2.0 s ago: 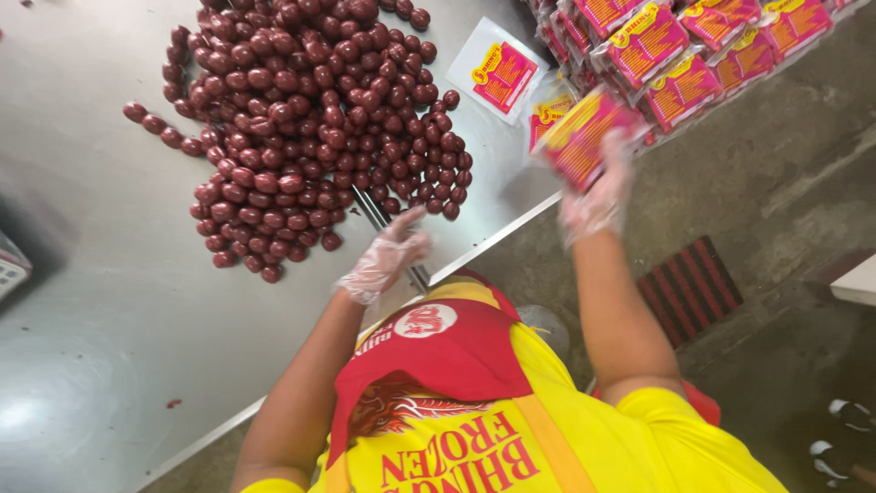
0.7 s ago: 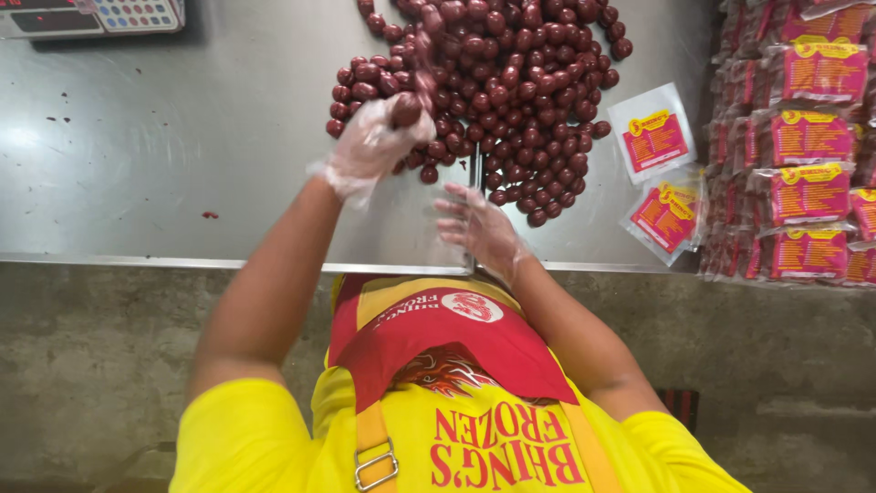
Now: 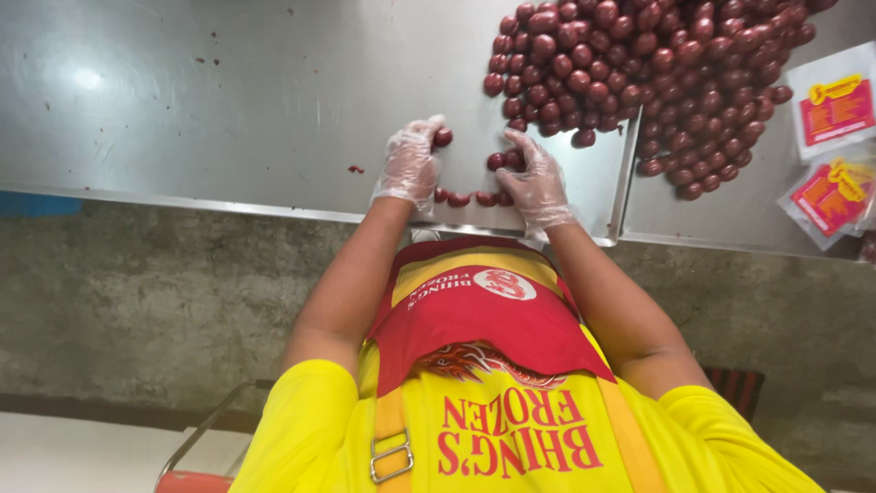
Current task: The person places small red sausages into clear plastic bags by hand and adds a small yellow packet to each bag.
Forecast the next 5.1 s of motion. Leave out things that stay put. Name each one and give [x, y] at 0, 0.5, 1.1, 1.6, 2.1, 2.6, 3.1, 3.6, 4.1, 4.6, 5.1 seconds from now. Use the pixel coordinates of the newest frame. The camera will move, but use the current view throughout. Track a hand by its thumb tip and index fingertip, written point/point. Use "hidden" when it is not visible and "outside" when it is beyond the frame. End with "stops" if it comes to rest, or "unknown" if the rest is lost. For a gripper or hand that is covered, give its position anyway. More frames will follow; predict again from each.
string of small red sausages: [472, 189] [472, 191] [472, 173] [463, 173] stops
clear plastic bag with pink and yellow label: [829, 197] [829, 197] [829, 197] [824, 180] [875, 180] [838, 212] [610, 119] [517, 92] [495, 95] [464, 182] [435, 122]
left hand: [430, 150]/[435, 125] [448, 208]/[452, 178] [455, 205]/[429, 157] [448, 182]/[427, 142] [642, 183]/[647, 142] [776, 193]/[778, 183] [606, 126]/[577, 80] [482, 111]/[492, 72] [466, 106]/[466, 92] [443, 185]/[442, 189] [434, 165]/[423, 141]
right hand: [510, 170]/[508, 138] [499, 184]/[491, 163] [492, 221]/[493, 197] [766, 196]/[809, 187] [858, 210]/[854, 212] outside/[875, 152] [591, 158]/[588, 169] [512, 126]/[512, 126] [524, 113]/[529, 113] [484, 169]/[485, 175] [449, 136]/[465, 135]

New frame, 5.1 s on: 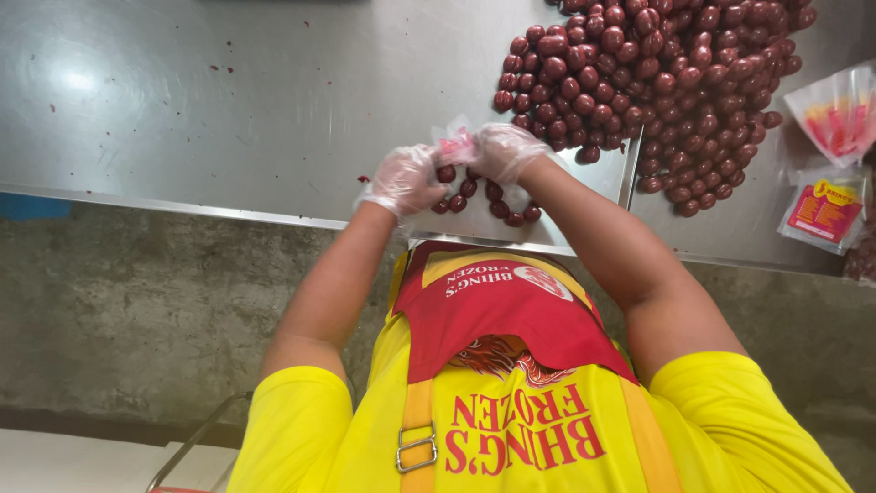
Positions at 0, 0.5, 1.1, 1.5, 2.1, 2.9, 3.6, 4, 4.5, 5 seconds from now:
string of small red sausages: [479, 193] [510, 208] [512, 216] [500, 207] [504, 199] [506, 204] [503, 185] [505, 169] [504, 186] [506, 184]
clear plastic bag with pink and yellow label: [457, 145] [513, 156] [524, 167] [523, 162] [523, 161] [523, 162] [526, 162] [528, 162] [524, 179] [523, 181]
left hand: [450, 187]/[440, 162] [494, 154]/[486, 146] [497, 206]/[496, 180] [498, 188]/[484, 171] [495, 194]/[476, 174] [490, 232]/[502, 190] [489, 222]/[505, 190] [484, 194]/[500, 182] [476, 206]/[492, 184] [486, 214]/[497, 172]
right hand: [468, 159]/[483, 159] [528, 212]/[523, 199] [519, 206]/[525, 200] [511, 193]/[527, 193] [517, 186]/[533, 184] [531, 216]/[522, 196] [520, 220]/[509, 202] [524, 202]/[514, 176] [530, 218]/[537, 208] [510, 218]/[518, 209]

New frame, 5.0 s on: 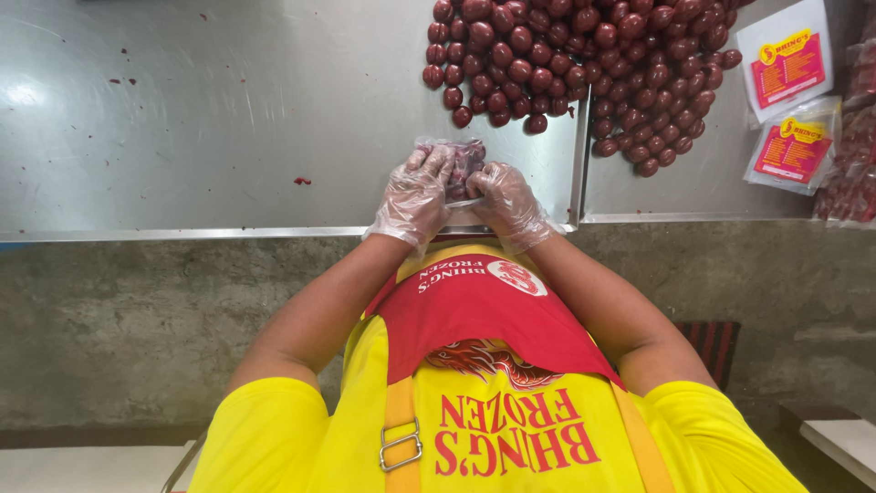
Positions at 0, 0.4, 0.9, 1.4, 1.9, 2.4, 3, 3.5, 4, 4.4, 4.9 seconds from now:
string of small red sausages: [458, 164] [452, 161] [451, 160] [453, 156] [452, 166] [451, 173] [432, 165] [435, 165] [442, 166] [434, 172] [443, 186]
clear plastic bag with pink and yellow label: [456, 170] [452, 169] [451, 168] [453, 165] [452, 172] [453, 173] [435, 167] [440, 166] [446, 167] [439, 173] [443, 190]
left hand: [442, 198]/[448, 153] [439, 217]/[446, 181] [448, 191]/[445, 185] [429, 201]/[456, 183] [407, 163]/[417, 145] [445, 187]/[448, 160] [429, 179]/[428, 152] [432, 182]/[433, 154] [434, 184]/[435, 157] [446, 188]/[446, 161] [430, 211]/[428, 212]
right hand: [468, 200]/[474, 190] [459, 212]/[453, 184] [463, 211]/[458, 187] [478, 197]/[471, 180] [483, 158]/[477, 152] [501, 155]/[508, 143] [496, 159]/[480, 113] [479, 175]/[465, 142] [487, 168]/[514, 130] [452, 189]/[449, 158] [464, 214]/[464, 209]

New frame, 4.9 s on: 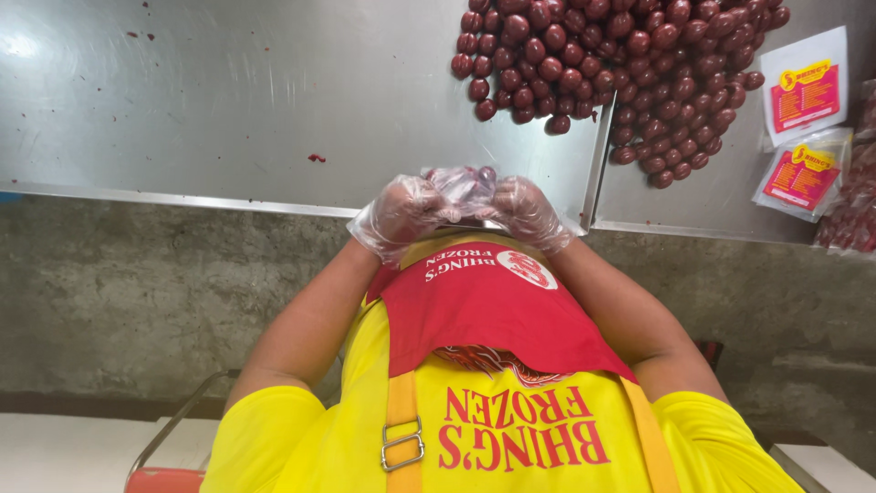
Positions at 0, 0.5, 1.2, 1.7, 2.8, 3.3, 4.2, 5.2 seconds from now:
clear plastic bag with pink and yellow label: [461, 189] [469, 192] [465, 192] [545, 164] outside outside hidden hidden
string of small red sausages: hidden hidden hidden hidden hidden hidden [721, 12] [558, 139]
left hand: [448, 208]/[446, 209] [467, 194]/[462, 171] [462, 203]/[457, 176] [545, 168]/[531, 116] [677, 186]/[668, 172] [603, 162]/[587, 162] [744, 52]/[732, 5] [541, 119]/[549, 79]
right hand: [479, 215]/[480, 209] [475, 180]/[468, 148] [472, 179]/[469, 164] [581, 149]/[566, 148] outside outside [762, 89]/[761, 73] [592, 148]/[594, 124]

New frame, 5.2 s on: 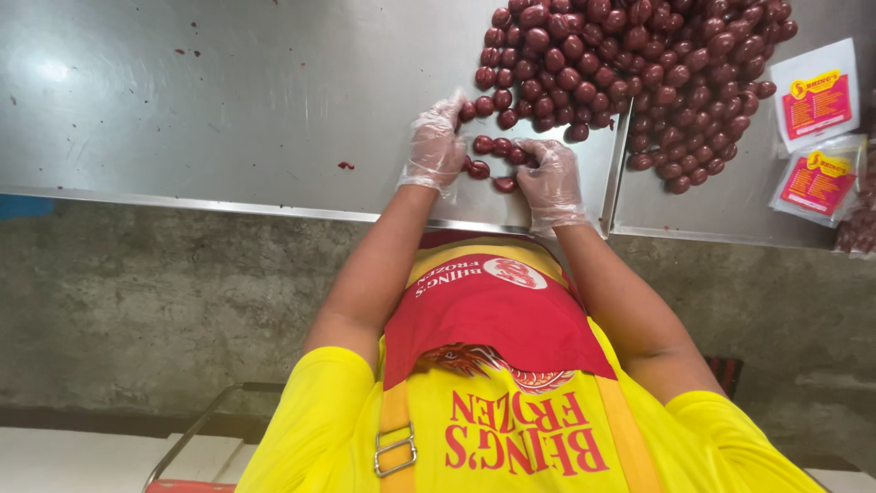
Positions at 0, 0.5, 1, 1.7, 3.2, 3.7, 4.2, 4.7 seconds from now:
string of small red sausages: [486, 153] [470, 166] [477, 165] [459, 170] stops
clear plastic bag with pink and yellow label: [817, 182] [817, 182] [817, 182] [817, 182] [598, 133] [527, 113] [490, 65] [463, 218]
left hand: [463, 134]/[466, 94] [453, 191]/[458, 159] [464, 190]/[429, 141] [477, 200]/[459, 157] [595, 156]/[592, 140] [490, 110]/[489, 72] [449, 89]/[459, 78] [453, 202]/[455, 207]
right hand: [523, 161]/[522, 137] [501, 172]/[487, 153] [503, 213]/[502, 186] [748, 198]/[792, 187] [597, 179]/[585, 170] [505, 141]/[507, 136] [517, 102]/[524, 100] [491, 203]/[486, 207]

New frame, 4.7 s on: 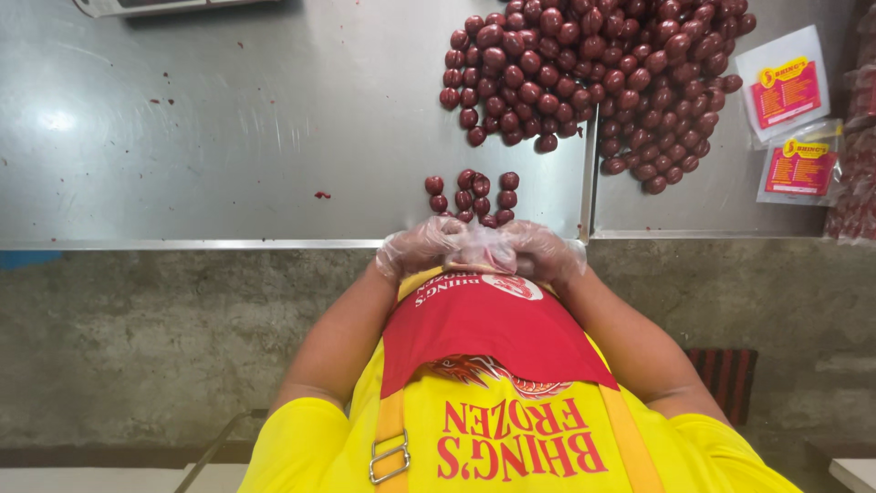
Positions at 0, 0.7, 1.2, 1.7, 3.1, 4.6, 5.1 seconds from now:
string of small red sausages: [472, 197] [466, 212] [476, 207] [480, 215] [462, 196] [487, 188] [477, 194]
clear plastic bag with pink and yellow label: [479, 251] [441, 159] [466, 151] [468, 171] [466, 170] [485, 198] [476, 199]
left hand: [468, 237]/[471, 241] [451, 207]/[428, 181] [449, 163]/[434, 154] [464, 214]/[457, 186] [463, 227]/[468, 183] [467, 226]/[473, 220] [459, 229]/[466, 219]
right hand: [506, 235]/[501, 239] [454, 174]/[469, 168] [488, 207]/[483, 189] [487, 211]/[485, 202] [486, 234]/[476, 190] [498, 228]/[514, 229] [490, 230]/[486, 182]

